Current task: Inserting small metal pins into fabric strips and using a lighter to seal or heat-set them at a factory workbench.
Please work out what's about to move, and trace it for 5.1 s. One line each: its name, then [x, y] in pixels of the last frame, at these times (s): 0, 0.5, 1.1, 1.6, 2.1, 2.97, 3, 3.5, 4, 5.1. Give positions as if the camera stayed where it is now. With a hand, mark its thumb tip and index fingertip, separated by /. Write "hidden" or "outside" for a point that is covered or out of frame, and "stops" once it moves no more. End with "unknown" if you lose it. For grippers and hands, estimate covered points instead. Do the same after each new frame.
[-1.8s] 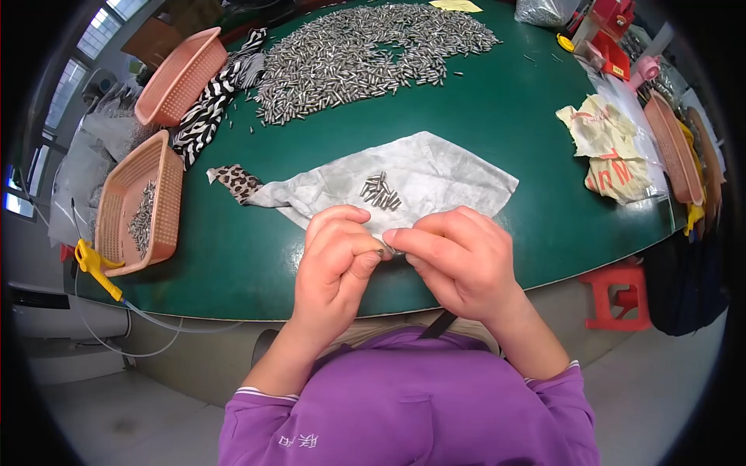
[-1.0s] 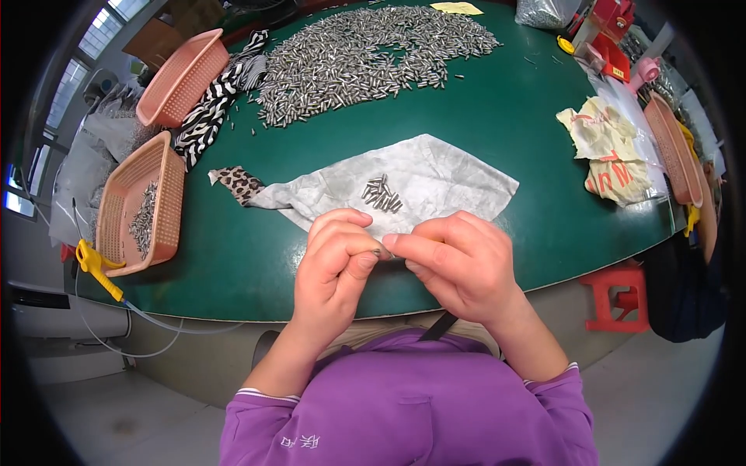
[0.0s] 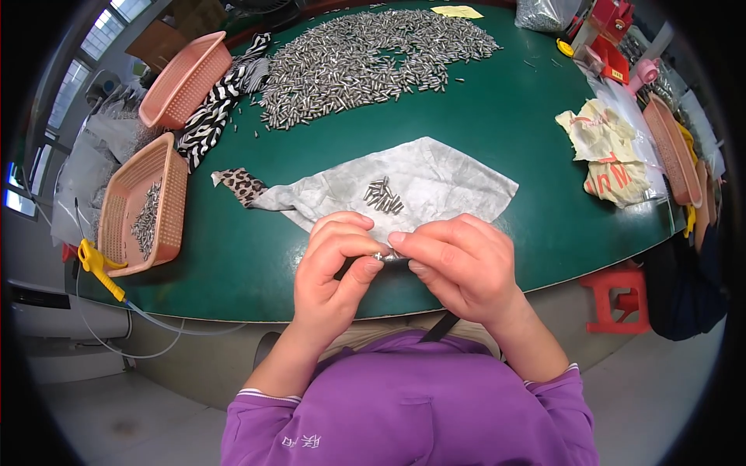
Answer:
yellow utility knife: [436, 253] [434, 257] [435, 251] [435, 248] [421, 230] [441, 226] [440, 226] [437, 224] [429, 239] [432, 235]
small metal pin: [380, 256] [380, 255] [384, 256] [384, 259] [350, 243] hidden hidden hidden hidden hidden
small metal pin: hidden hidden hidden hidden hidden hidden hidden [362, 202] [374, 243] [386, 247]
left hand: [386, 260]/[380, 253] [387, 262]/[374, 251] [388, 261]/[380, 253] [388, 258]/[380, 253] [350, 247]/[342, 246] [356, 215]/[354, 205] [361, 214]/[359, 205] [350, 205]/[346, 198] [366, 240]/[367, 237] [383, 256]/[379, 247]
right hand: [410, 265]/[399, 239] [408, 272]/[391, 247] [410, 260]/[394, 237] [408, 266]/[394, 247] [414, 241]/[401, 217] [435, 227]/[434, 206] [434, 227]/[433, 206] [431, 229]/[430, 206] [411, 253]/[390, 229] [413, 250]/[392, 231]

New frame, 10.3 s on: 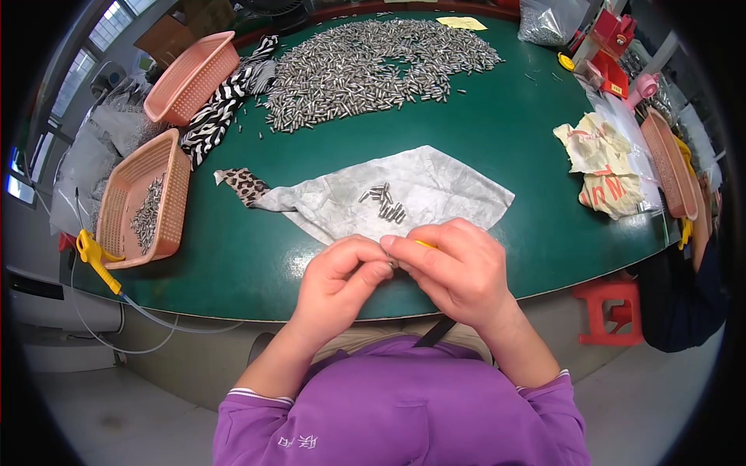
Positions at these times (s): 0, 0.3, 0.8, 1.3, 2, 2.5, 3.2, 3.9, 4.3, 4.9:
small metal pin: [390, 263] [383, 255] [376, 254] [387, 259] [388, 263] [377, 256] [379, 256] [387, 259] [379, 253] [390, 264]
left hand: [379, 259]/[384, 260] [377, 257]/[380, 256] [374, 259]/[369, 247] [381, 265]/[376, 255] [388, 273]/[385, 265] [378, 264]/[370, 253] [380, 264]/[374, 254] [386, 269]/[383, 259] [375, 258]/[378, 252] [382, 260]/[384, 261]

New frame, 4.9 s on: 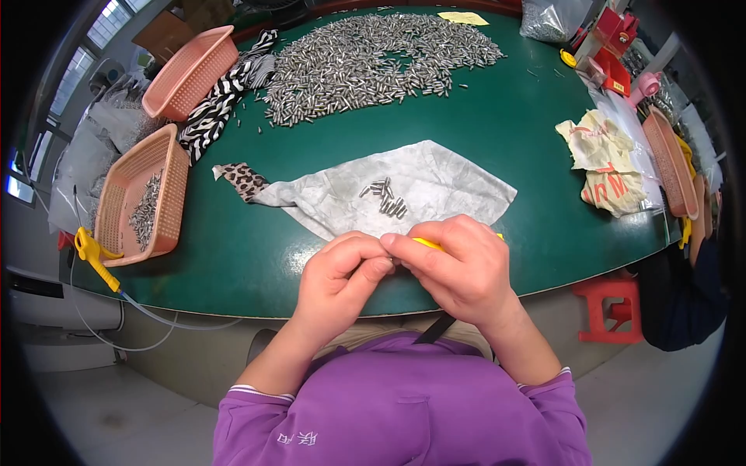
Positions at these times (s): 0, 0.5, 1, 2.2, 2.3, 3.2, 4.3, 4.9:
yellow utility knife: [429, 243] [432, 251] [442, 233] [427, 245] [427, 245] [429, 233] [424, 256] [425, 243]
small metal pin: hidden hidden hidden hidden hidden [348, 243] [372, 254] [382, 260]
left hand: [383, 256]/[385, 257] [380, 253]/[382, 254] [377, 255]/[387, 257] [337, 199]/[331, 184] [358, 195]/[350, 183] [353, 248]/[346, 227] [370, 261]/[365, 248] [375, 264]/[371, 255]
right hand: [409, 258]/[394, 237] [408, 261]/[395, 243] [420, 239]/[412, 215] [422, 242]/[417, 226] [424, 242]/[417, 223] [404, 247]/[412, 214] [404, 265]/[390, 250] [407, 260]/[385, 242]

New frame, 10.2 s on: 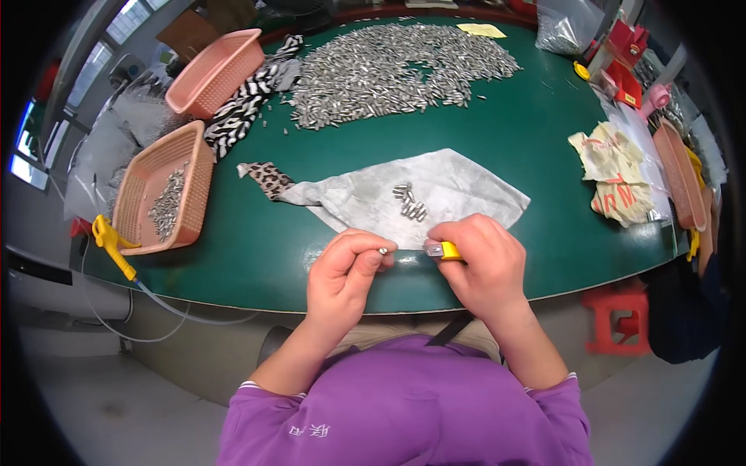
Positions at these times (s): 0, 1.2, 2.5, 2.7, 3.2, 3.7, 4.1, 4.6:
yellow utility knife: [451, 250] [459, 233] [453, 249] stops
small metal pin: hidden hidden [385, 248] [388, 253] [392, 255] [396, 256] [395, 254] [402, 260]
left hand: [378, 250]/[389, 250] [396, 218]/[401, 205] [379, 252]/[378, 239] [382, 260]/[379, 244] [388, 260]/[387, 245] [390, 259]/[390, 249] stops
right hand: [438, 246]/[439, 233] [456, 236]/[453, 217] [430, 264]/[415, 242] [427, 269]/[410, 247] stops

